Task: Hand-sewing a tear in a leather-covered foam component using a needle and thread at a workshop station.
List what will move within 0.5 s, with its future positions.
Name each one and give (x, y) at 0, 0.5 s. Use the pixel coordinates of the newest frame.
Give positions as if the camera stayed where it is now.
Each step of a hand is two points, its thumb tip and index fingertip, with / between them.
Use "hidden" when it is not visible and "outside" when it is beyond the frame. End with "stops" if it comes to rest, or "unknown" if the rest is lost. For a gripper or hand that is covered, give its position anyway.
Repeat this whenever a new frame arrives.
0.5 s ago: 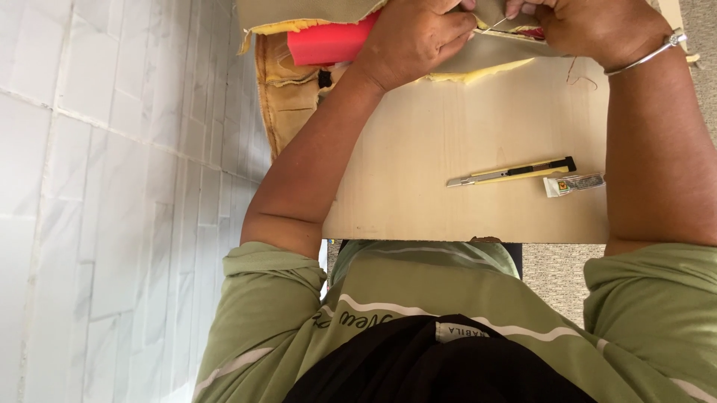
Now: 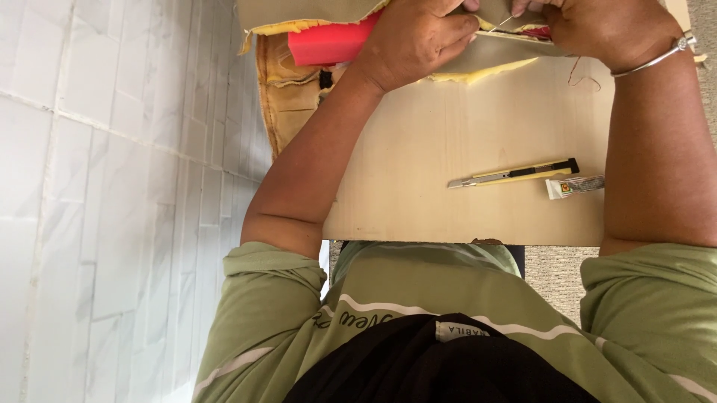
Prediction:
left hand: (470, 26)/(457, 36) (475, 29)/(477, 25)

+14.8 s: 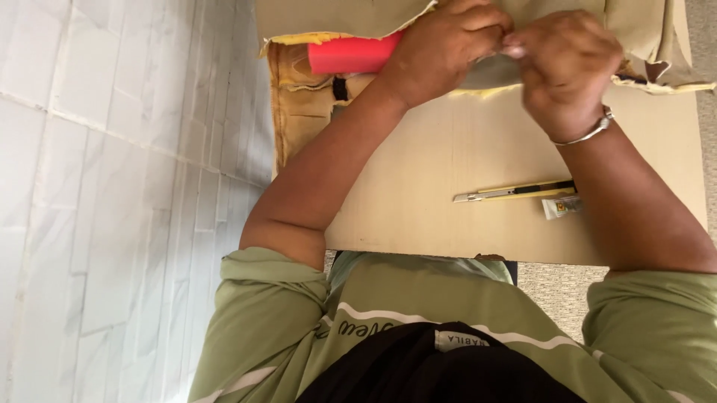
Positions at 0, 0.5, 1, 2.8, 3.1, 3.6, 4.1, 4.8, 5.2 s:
sewing needle with brown thread: hidden hidden hidden (598, 22) (502, 69) hidden hidden (623, 272) hidden
torn beige leather cover with yellow foam lining: (491, 52) (494, 48) (504, 42) (498, 41) (498, 44) stops
left hand: (494, 40)/(502, 44) (498, 37)/(500, 45) (509, 78)/(507, 44) (480, 34)/(497, 13) (474, 38)/(492, 26) (473, 34)/(486, 28) (468, 35)/(480, 30) (469, 33)/(484, 27) (469, 34)/(469, 34)
right hand: (556, 31)/(523, 34) (540, 16)/(534, 30) (591, 2)/(592, 23) (562, 44)/(584, 54) (524, 49)/(533, 62) (488, 120)/(496, 131) (492, 210)/(489, 209) (540, 272)/(543, 266) (661, 91)/(671, 100)

